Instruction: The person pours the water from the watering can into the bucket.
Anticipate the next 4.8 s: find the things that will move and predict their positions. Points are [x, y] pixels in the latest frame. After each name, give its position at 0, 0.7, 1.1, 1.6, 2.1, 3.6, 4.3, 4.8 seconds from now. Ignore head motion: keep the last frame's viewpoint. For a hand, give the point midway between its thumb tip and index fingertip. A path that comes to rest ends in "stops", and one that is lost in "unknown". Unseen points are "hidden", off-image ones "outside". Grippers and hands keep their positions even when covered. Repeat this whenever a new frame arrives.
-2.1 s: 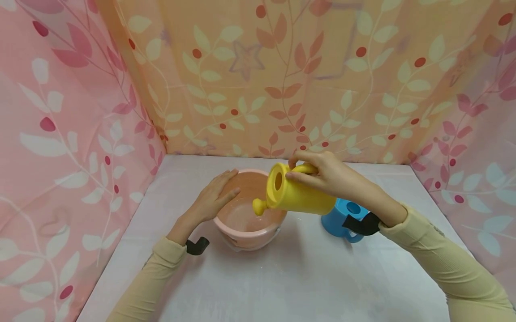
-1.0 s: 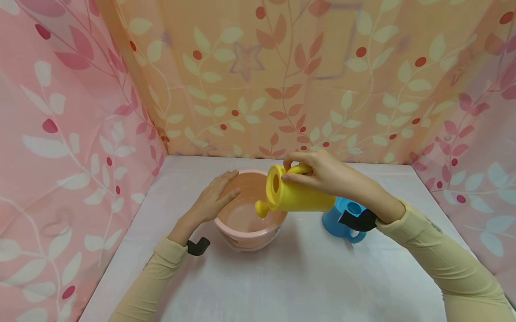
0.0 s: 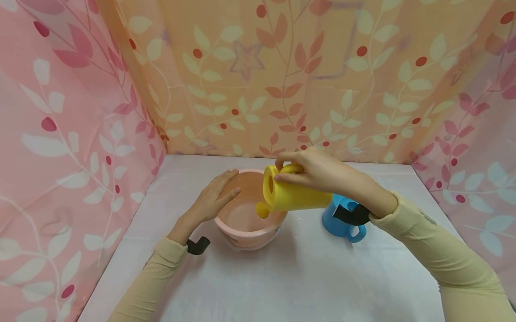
yellow watering can: [297, 191] [295, 190] [300, 187] [312, 183] [320, 181] [337, 183] [345, 189] [348, 191]
right hand: [277, 178] [274, 177] [277, 175] [292, 169] [304, 165] [336, 163] [360, 170] [371, 177]

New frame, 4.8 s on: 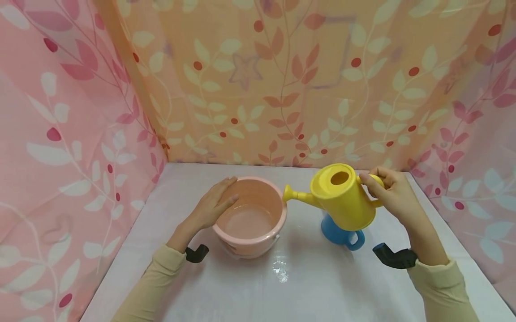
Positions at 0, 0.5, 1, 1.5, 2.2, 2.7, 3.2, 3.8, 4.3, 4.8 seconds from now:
yellow watering can: [343, 197] [347, 195] [354, 193] [358, 190] [371, 185] [380, 182] [384, 182] [385, 185] [381, 189] [380, 193]
right hand: [365, 183] [371, 182] [381, 182] [387, 183] [403, 185] [412, 186] [416, 186] [413, 191] [405, 195] [402, 199]

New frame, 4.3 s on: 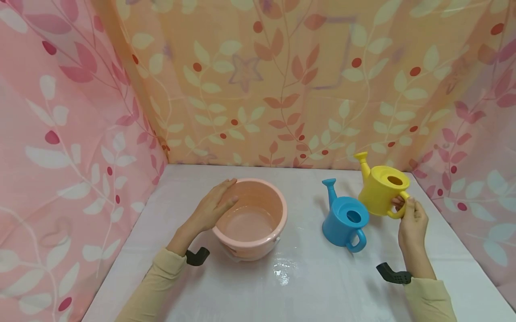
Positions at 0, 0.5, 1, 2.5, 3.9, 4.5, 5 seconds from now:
right hand: [407, 196] [404, 200] [401, 204] [403, 215] [370, 229] [356, 236] [355, 236]

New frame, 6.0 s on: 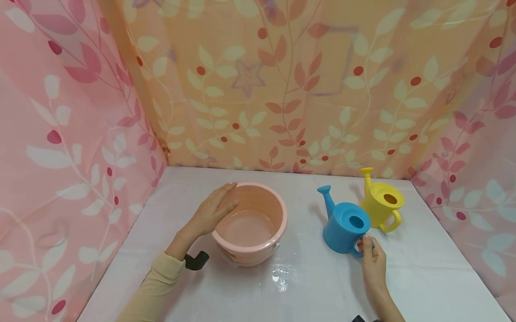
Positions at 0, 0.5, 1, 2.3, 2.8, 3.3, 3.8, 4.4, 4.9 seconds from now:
blue watering can: [346, 227] [347, 225] [349, 221] [342, 215] [337, 213] [330, 215] [322, 218] [319, 222] [318, 220]
right hand: [362, 240] [366, 237] [370, 233] [366, 223] [363, 220] [356, 220] [348, 221] [345, 223] [343, 218]

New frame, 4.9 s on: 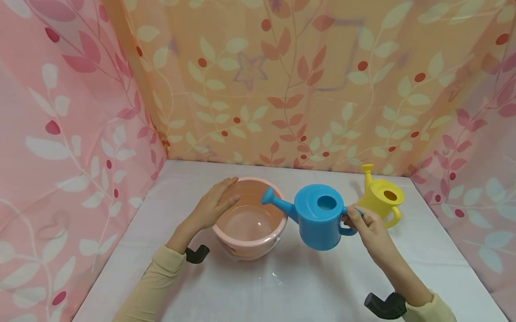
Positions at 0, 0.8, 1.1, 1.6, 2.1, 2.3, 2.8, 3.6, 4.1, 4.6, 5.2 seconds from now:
right hand: [344, 214] [342, 210] [342, 209] [341, 208] [342, 209] [342, 208] stops

